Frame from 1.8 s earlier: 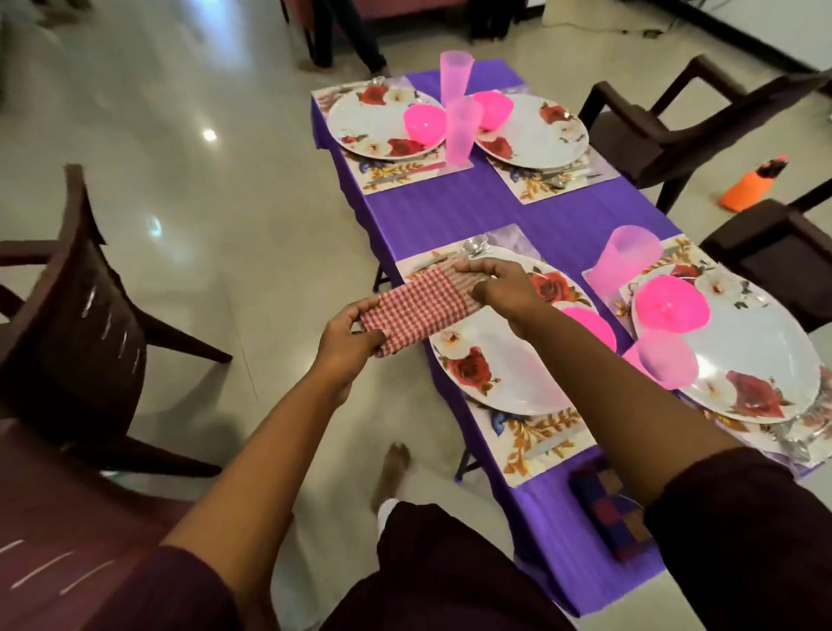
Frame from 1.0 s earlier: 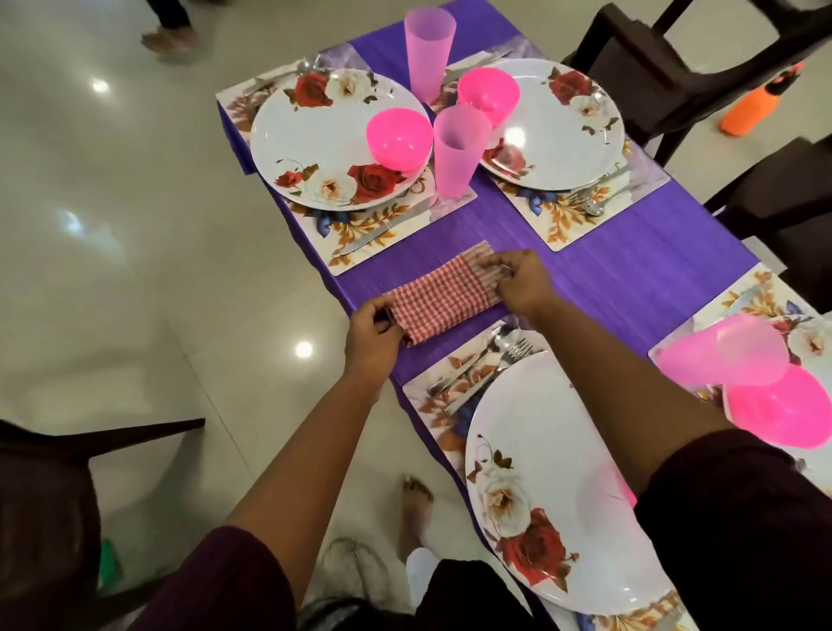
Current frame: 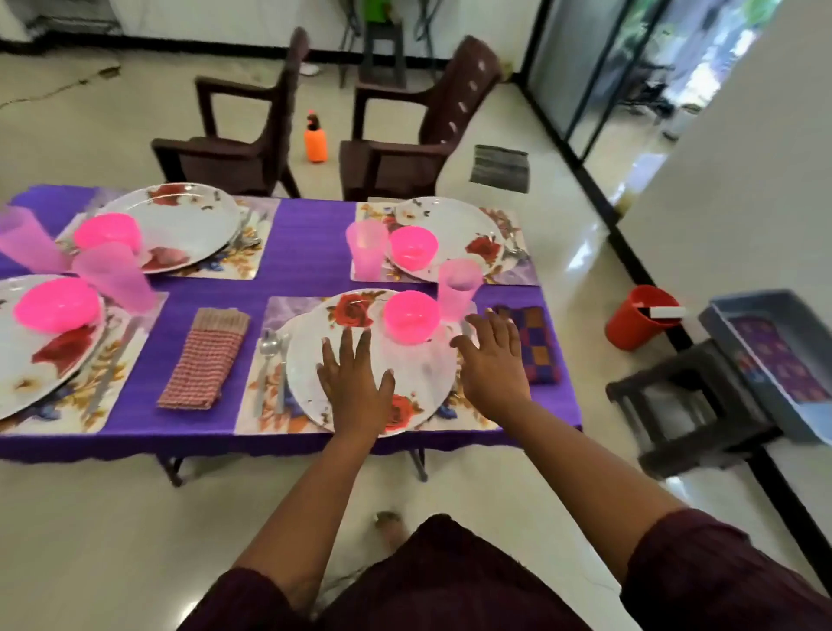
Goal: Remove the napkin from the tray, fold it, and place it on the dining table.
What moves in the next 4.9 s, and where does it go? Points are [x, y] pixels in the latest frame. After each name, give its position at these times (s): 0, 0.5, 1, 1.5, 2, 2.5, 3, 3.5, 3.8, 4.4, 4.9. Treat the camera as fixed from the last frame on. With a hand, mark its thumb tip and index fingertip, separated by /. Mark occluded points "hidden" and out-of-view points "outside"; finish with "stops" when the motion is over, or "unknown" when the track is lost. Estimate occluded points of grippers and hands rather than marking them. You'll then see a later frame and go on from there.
purple and orange checkered napkin: [777, 358] [777, 358] [777, 358] [777, 358] [777, 358] [777, 358] [778, 351] [794, 341] outside outside outside
left hand: [389, 367]/[365, 330] [543, 414]/[550, 348] [665, 383]/[700, 344] [785, 372]/[803, 340] [800, 343]/[809, 327] [783, 358]/[784, 349] [815, 357]/[812, 348] [821, 364]/[817, 348] outside outside outside
right hand: [476, 376]/[462, 350] [645, 444]/[655, 411] [771, 444]/[790, 420] outside [823, 373]/[825, 377] [787, 382]/[790, 385] [799, 382]/[806, 393] [818, 353]/outside outside outside outside

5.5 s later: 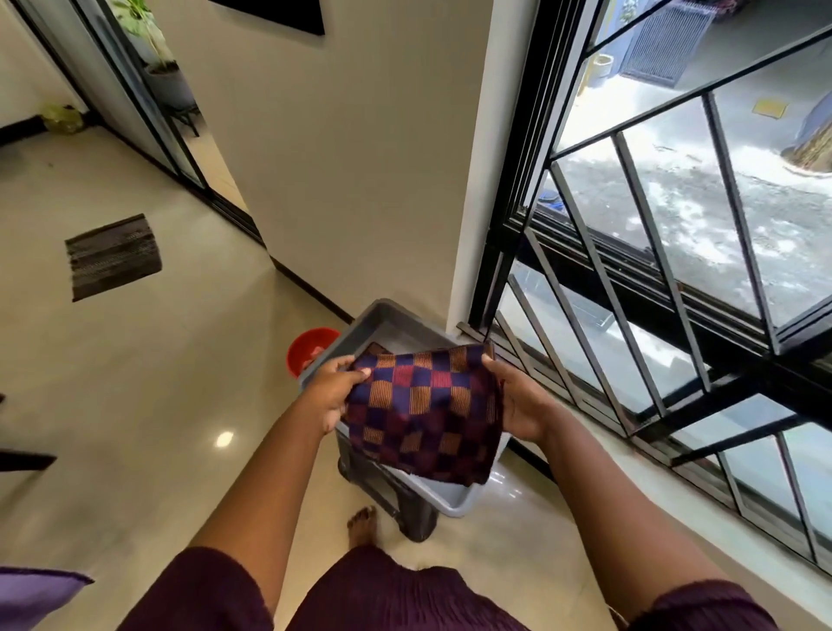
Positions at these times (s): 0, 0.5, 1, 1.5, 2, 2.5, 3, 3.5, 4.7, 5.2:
purple and orange checkered napkin: [422, 411] [425, 389] [425, 382] [425, 364] [414, 387] [335, 390] [215, 414] [17, 504] outside outside
left hand: [371, 365]/[358, 350] [373, 373]/[362, 329] [348, 352]/[355, 346] [362, 375]/[377, 373] [377, 440]/[390, 384] [325, 403]/[317, 372] [183, 457]/[167, 413] outside outside outside
right hand: [486, 352]/[463, 366] [479, 368]/[469, 349] [507, 360]/[488, 370] [476, 356]/[469, 352] [442, 376]/[442, 366] [346, 428]/[347, 406] [226, 388]/[231, 393] [38, 459]/[42, 459] outside outside

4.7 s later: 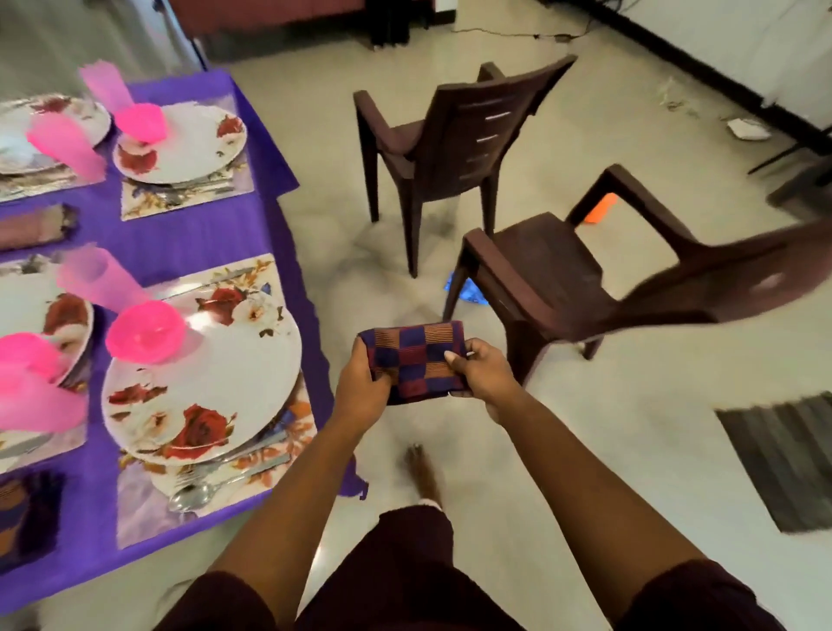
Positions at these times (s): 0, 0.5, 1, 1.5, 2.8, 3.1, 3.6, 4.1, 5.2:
purple and orange checkered napkin: [413, 362] [332, 237] [261, 199] [206, 213] [187, 214] [187, 214] hidden hidden hidden
left hand: [384, 373]/[382, 340] [298, 237]/[279, 229] [246, 205]/[208, 199] [221, 234]/[178, 230] [218, 252]/[167, 233] [221, 331]/[154, 328] outside outside outside
right hand: [446, 353]/[451, 355] [357, 228]/[358, 229] [287, 207]/[280, 184] [238, 207]/[227, 194] [227, 223]/[192, 212] [213, 286]/[175, 291] [212, 573]/outside outside outside

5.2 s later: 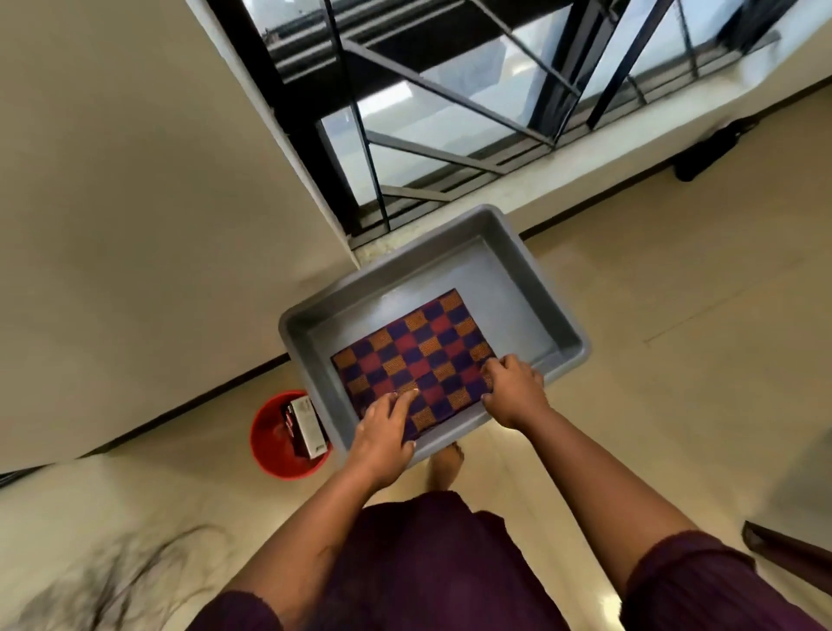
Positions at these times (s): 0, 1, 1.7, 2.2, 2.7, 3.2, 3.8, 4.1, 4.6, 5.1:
purple and orange checkered napkin: [416, 364] [393, 332] [342, 499] [303, 576] [263, 605] outside outside outside outside outside
left hand: [415, 435]/[409, 384] [393, 393]/[371, 323] [249, 509]/[302, 492] outside/[269, 516] outside/[204, 584] outside outside outside outside outside
right hand: [482, 392]/[484, 368] [376, 321]/[384, 321] [372, 563]/[379, 558] outside outside outside outside outside outside outside

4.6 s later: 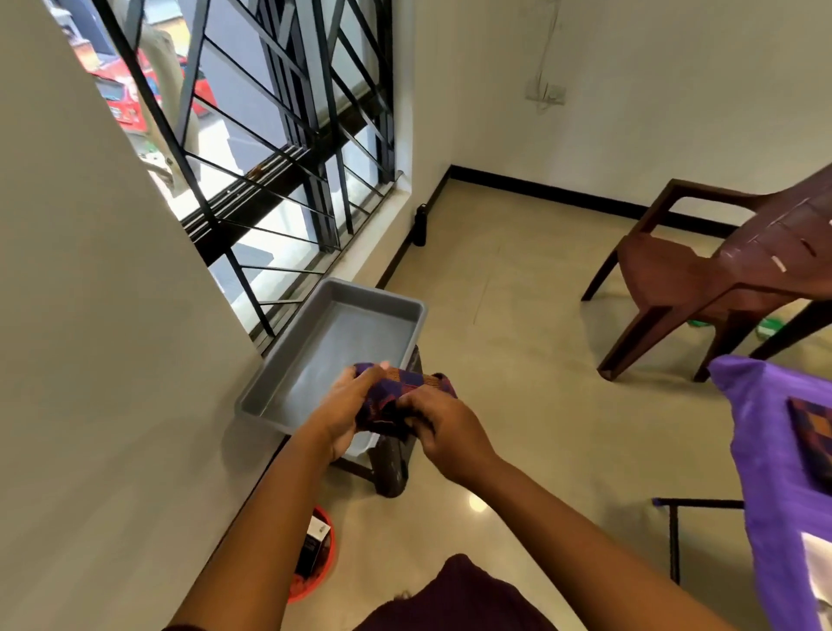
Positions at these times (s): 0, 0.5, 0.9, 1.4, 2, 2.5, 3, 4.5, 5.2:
purple and orange checkered napkin: [397, 396] [490, 416] [596, 469] outside outside outside outside hidden outside
left hand: [390, 370]/[387, 375] [465, 410]/[477, 378] [537, 440]/[567, 458] outside/[753, 622] outside outside outside unknown
right hand: [413, 419]/[397, 407] [537, 403]/[533, 388] [697, 478]/[651, 470] outside outside outside outside unknown

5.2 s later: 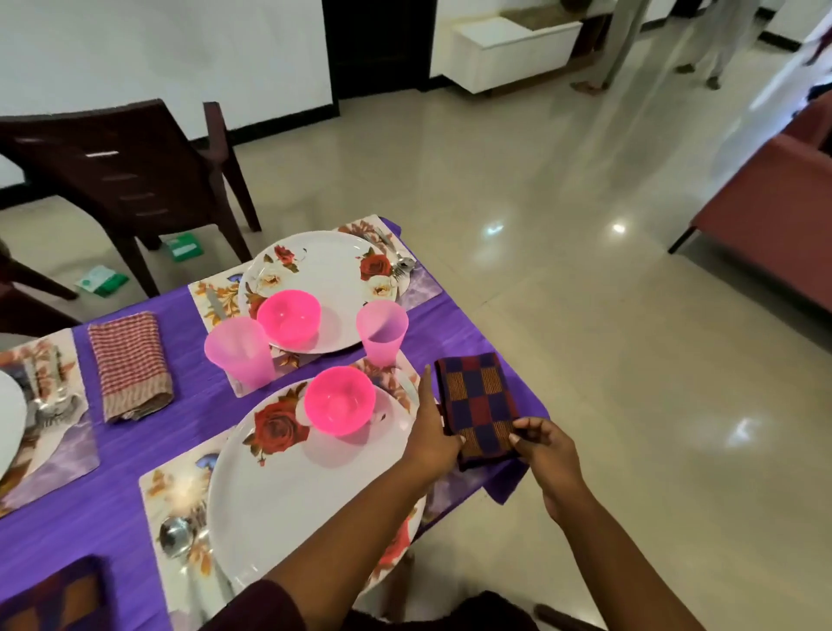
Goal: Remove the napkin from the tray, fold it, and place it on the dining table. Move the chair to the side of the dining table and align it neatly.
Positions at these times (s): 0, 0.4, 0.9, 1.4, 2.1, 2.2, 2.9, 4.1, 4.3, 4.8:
purple and orange checkered napkin: [477, 407] [479, 376] [478, 381] [479, 371] hidden hidden hidden hidden hidden hidden
left hand: [473, 441]/[435, 371] [479, 412]/[471, 376] [487, 419]/[457, 368] [478, 402]/[460, 369] outside outside unknown
right hand: [514, 442]/[514, 429] [509, 405]/[509, 395] [504, 388]/[510, 384] [490, 367]/[495, 349] outside outside unknown

